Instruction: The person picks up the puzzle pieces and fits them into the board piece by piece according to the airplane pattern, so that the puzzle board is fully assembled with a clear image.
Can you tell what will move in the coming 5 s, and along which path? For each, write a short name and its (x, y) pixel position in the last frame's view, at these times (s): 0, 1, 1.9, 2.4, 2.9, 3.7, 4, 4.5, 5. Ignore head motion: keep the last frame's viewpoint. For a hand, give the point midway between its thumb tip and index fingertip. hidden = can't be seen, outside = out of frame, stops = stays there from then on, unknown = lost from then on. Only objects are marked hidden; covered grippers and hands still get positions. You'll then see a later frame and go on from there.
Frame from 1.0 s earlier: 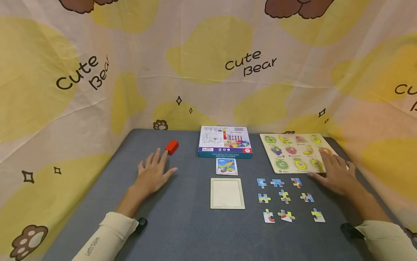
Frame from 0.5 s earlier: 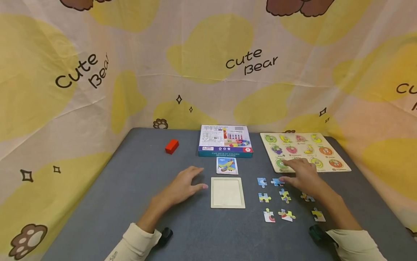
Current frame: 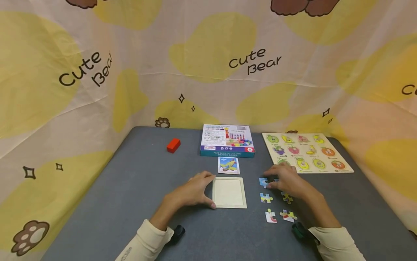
blue sky corner puzzle piece: (263, 182) (263, 181) (237, 185) (221, 185) stops
right hand: (262, 182) (263, 184) (238, 188) (222, 185) (220, 184) (220, 184) (224, 182) (253, 181) (273, 181)

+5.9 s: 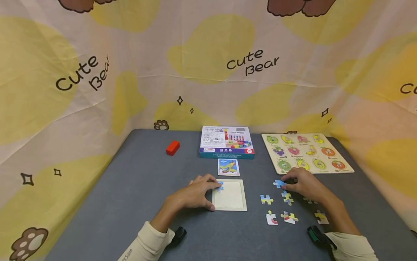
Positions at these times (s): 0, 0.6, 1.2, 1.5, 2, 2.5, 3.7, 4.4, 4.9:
blue sky edge puzzle piece: (280, 183) (277, 182) (259, 183) (248, 184) (231, 185) stops
right hand: (278, 185) (277, 185) (259, 186) (248, 187) (231, 187) (227, 187) (226, 187) (227, 186) (230, 185)

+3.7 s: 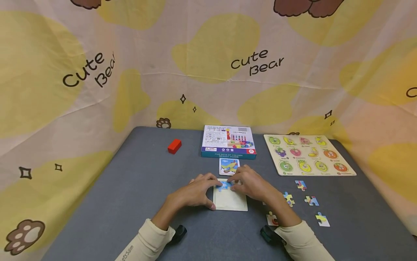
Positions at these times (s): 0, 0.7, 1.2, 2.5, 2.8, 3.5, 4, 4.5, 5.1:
red airplane tail puzzle piece: hidden hidden hidden (300, 183) (300, 184) (301, 184) (301, 185) (303, 185) (285, 182)
right hand: (227, 186) (228, 185) (231, 185) (292, 184) (297, 184) (299, 186) (300, 186) (301, 188) (284, 184)

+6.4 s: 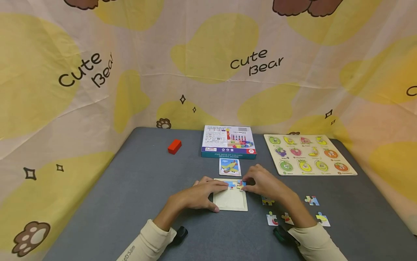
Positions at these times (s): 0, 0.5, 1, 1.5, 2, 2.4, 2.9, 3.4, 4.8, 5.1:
blue and yellow edge puzzle piece: (267, 201) (267, 201) (267, 201) (267, 201) (267, 201) (267, 201) (268, 201) (267, 199) (228, 195) (222, 193)
right hand: (240, 187) (237, 187) (235, 188) (235, 187) (236, 186) (255, 193) (266, 204) (266, 204) (229, 197) (222, 196)

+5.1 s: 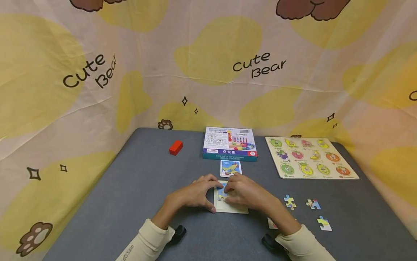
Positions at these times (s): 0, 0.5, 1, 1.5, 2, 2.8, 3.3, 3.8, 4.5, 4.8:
right hand: (223, 198) (221, 197) (221, 196) (222, 196) (230, 194) (275, 199) (287, 203) (289, 205) (289, 205) (282, 202)

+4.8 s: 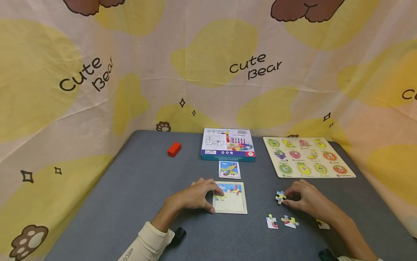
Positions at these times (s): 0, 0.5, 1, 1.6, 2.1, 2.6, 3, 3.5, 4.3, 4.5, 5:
yellow airplane body puzzle piece: (280, 197) (262, 195) (244, 197) (232, 197) stops
right hand: (281, 201) (262, 199) (245, 200) (233, 200) (229, 199) (226, 198) (227, 198) (229, 196) (255, 197) (267, 197) (295, 197)

